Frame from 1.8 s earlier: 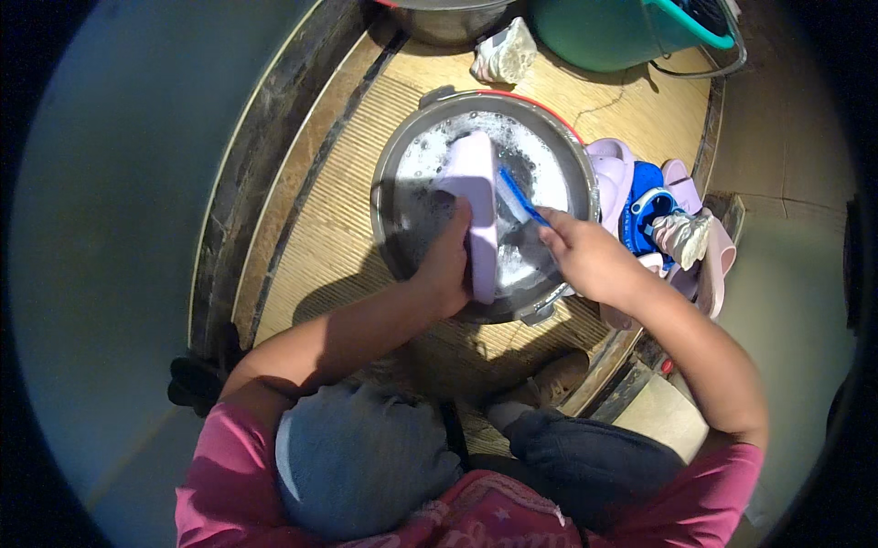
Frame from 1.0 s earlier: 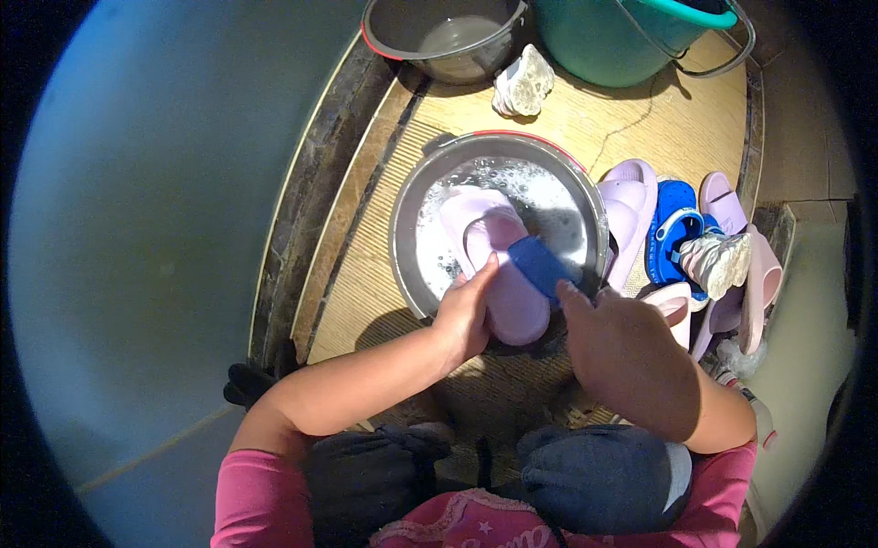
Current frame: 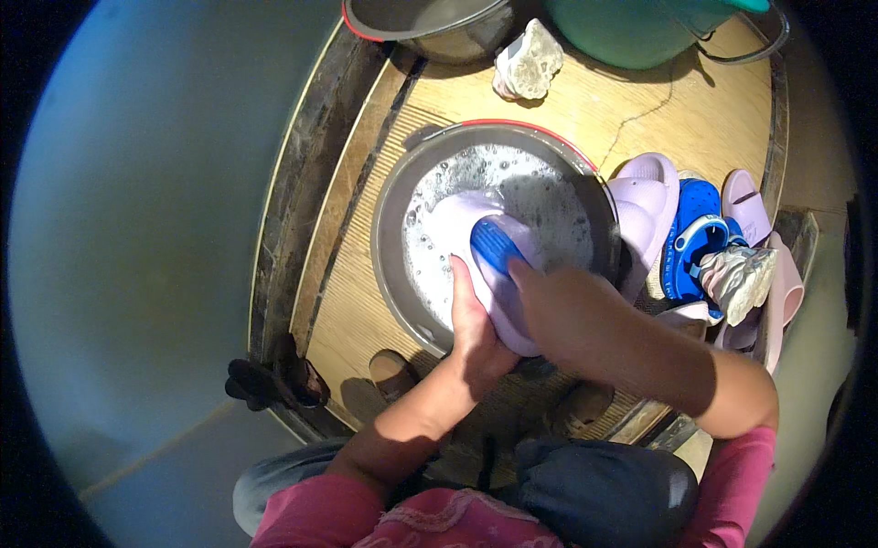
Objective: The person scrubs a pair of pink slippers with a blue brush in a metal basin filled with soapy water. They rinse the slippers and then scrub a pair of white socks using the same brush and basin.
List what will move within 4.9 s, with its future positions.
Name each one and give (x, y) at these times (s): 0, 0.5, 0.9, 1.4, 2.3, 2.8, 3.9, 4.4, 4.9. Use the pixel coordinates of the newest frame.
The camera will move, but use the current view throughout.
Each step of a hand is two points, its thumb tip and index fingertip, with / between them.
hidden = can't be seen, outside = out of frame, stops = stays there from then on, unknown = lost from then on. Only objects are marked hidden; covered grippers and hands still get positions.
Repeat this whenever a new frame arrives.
pale pink slide slipper: (487, 267) (486, 259) (502, 269) (501, 269) (504, 260) (506, 266) (499, 275) (499, 272) (511, 287)
blue scrubbing brush: (498, 248) (495, 241) (481, 171) (503, 216) (513, 291) (544, 290) (494, 219) (474, 233) (516, 194)
left hand: (451, 256)/(525, 240) (451, 240)/(513, 225) (475, 242)/(528, 235) (468, 229)/(528, 231) (456, 236)/(532, 232) (463, 234)/(526, 222) (525, 288)/(515, 245) (511, 315)/(515, 258) (495, 297)/(527, 265)
right hand: (536, 314)/(524, 271) (518, 292)/(513, 256) (514, 255)/(512, 219) (523, 256)/(519, 230) (546, 382)/(541, 318) (596, 362)/(585, 302) (537, 267)/(525, 232) (535, 293)/(510, 249) (555, 240)/(544, 212)

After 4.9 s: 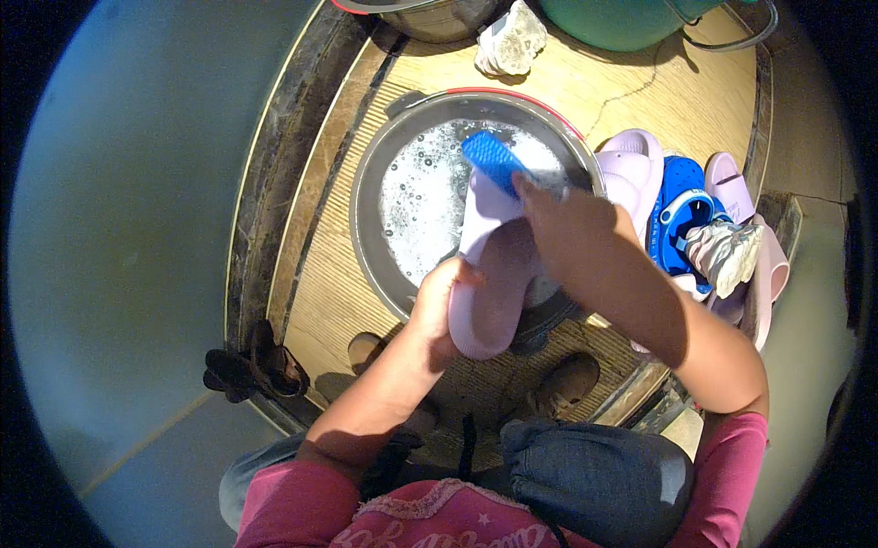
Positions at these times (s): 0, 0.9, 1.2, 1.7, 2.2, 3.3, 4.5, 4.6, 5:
pale pink slide slipper: (494, 260) (495, 245) (479, 233) (459, 212) (450, 231) (474, 238) (479, 209) (481, 208) (629, 193)
blue scrubbing brush: (498, 166) (518, 140) (486, 186) (458, 239) (482, 195) (569, 187) (532, 247) (540, 248) (742, 178)
left hand: (478, 270)/(510, 239) (462, 240)/(480, 223) (451, 220)/(475, 211) (438, 225)/(465, 226) (442, 233)/(474, 239) (474, 211)/(488, 231) (498, 244)/(449, 214) (497, 237)/(431, 201) (655, 285)/(604, 194)
right hand: (539, 212)/(526, 185) (575, 212)/(560, 172) (562, 263)/(539, 214) (543, 320)/(502, 262) (546, 273)/(525, 213) (607, 262)/(596, 208) (563, 295)/(548, 252) (574, 298)/(561, 258) (752, 267)/(760, 218)

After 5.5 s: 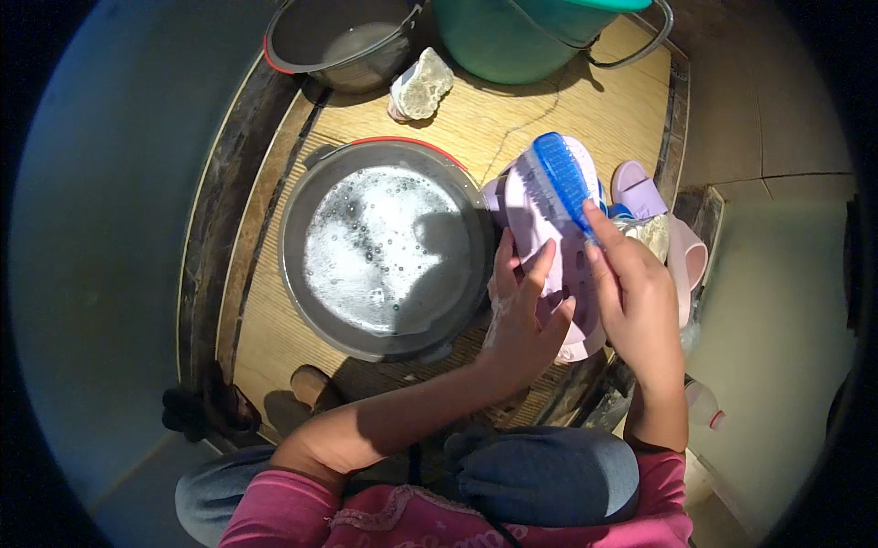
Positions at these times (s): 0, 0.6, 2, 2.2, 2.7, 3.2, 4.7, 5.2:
pale pink slide slipper: (551, 240) (572, 217) stops
blue scrubbing brush: (562, 184) (536, 192) (469, 174) (492, 151) (441, 171) (399, 230) (389, 260) (383, 269)
small white sneaker: (420, 86) (420, 86) (431, 63) (416, 28) (289, 67) (251, 151) (392, 277) (394, 287)
left hand: (563, 304)/(551, 243) (545, 299)/(548, 257) (432, 109)/(445, 93) (414, 84)/(432, 65) (320, 160)/(303, 126) (245, 206)/(238, 175) (361, 251)/(390, 251) (358, 254)/(385, 254)
right hand: (596, 253)/(591, 209) (565, 250)/(562, 206) (503, 231)/(498, 194) (525, 229)/(512, 175) (480, 254)/(454, 194) (468, 298)/(416, 252) (444, 301)/(415, 261) (429, 302)/(406, 269)

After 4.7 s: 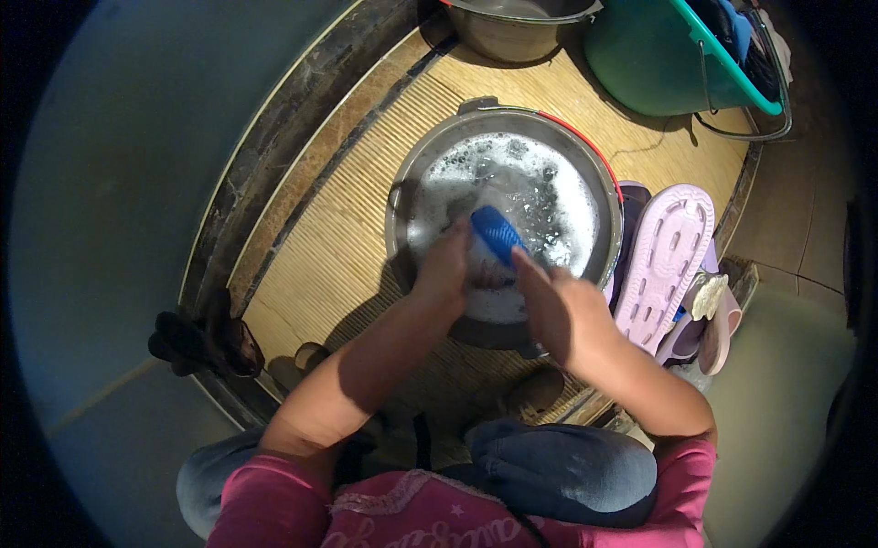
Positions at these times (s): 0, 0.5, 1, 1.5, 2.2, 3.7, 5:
blue scrubbing brush: (498, 237) (491, 245) (489, 243) (500, 198) (541, 196) (506, 226) (488, 224)
small white sneaker: (487, 253) (483, 264) (477, 266) (476, 230) (492, 218) (474, 238) (479, 247)
left hand: (461, 217)/(486, 226) (454, 218)/(476, 226) (451, 217)/(472, 225) (450, 216)/(477, 216) (455, 207)/(482, 207) (451, 200)/(490, 209) (450, 208)/(482, 204)
right hand: (544, 295)/(524, 246) (531, 293)/(514, 253) (525, 293)/(509, 252) (518, 246)/(523, 231) (554, 256)/(556, 210) (525, 283)/(526, 255) (520, 289)/(502, 239)

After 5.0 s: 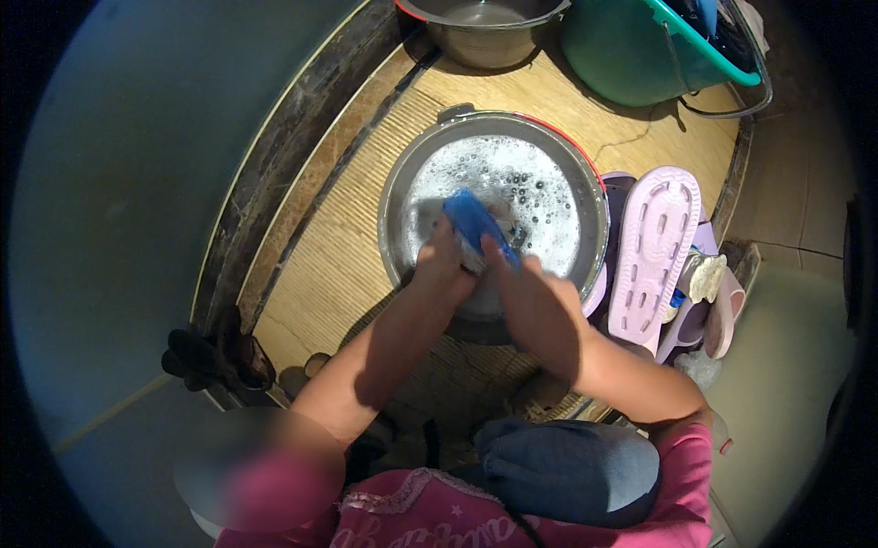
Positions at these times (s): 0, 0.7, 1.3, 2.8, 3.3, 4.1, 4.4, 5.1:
blue scrubbing brush: (476, 226) (498, 186) (483, 209) (515, 186) (489, 230) (492, 186) (495, 193) (452, 226)
small white sneaker: (473, 251) (466, 220) (465, 243) (487, 219) (493, 214) (502, 240) (501, 248) (463, 212)
left hand: (442, 214)/(473, 208) (438, 204)/(470, 204) (482, 240)/(484, 245) (482, 255)/(452, 213) (491, 252)/(446, 227) (455, 197)/(483, 209) (473, 225)/(468, 218) (417, 222)/(415, 218)
right hand: (513, 286)/(491, 239) (523, 232)/(515, 195) (507, 258)/(515, 243) (533, 245)/(522, 198) (526, 281)/(510, 233) (513, 272)/(509, 191) (534, 246)/(521, 194) (514, 266)/(506, 239)

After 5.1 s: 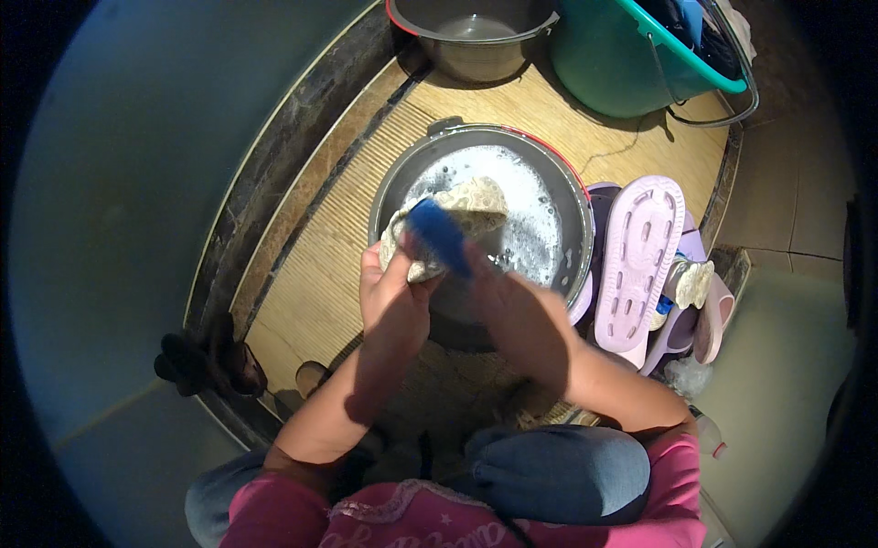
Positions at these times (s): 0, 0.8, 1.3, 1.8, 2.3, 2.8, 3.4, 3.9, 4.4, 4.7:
blue scrubbing brush: (440, 237) (463, 233) (460, 237) (484, 204) (468, 252) (467, 240) (474, 211) (473, 220) (485, 209) (475, 244)
small white sneaker: (450, 223) (467, 252) (455, 258) (465, 242) (459, 229) (469, 234) (469, 248) (469, 242) (455, 220) (441, 221)
left hand: (405, 233)/(404, 229) (443, 236)/(457, 237) (435, 244)/(461, 239) (439, 222)/(463, 229) (427, 225)/(457, 232) (434, 232)/(465, 235) (447, 229)/(474, 236) (438, 241)/(473, 231) (425, 225)/(462, 215) (422, 228)/(448, 214)
right hand: (501, 276)/(493, 249) (491, 284)/(487, 237) (500, 301)/(493, 243) (518, 265)/(505, 217) (511, 308)/(503, 261) (509, 299)/(499, 246) (500, 271)/(495, 218) (509, 282)/(491, 234) (524, 274)/(512, 223) (510, 306)/(503, 254)

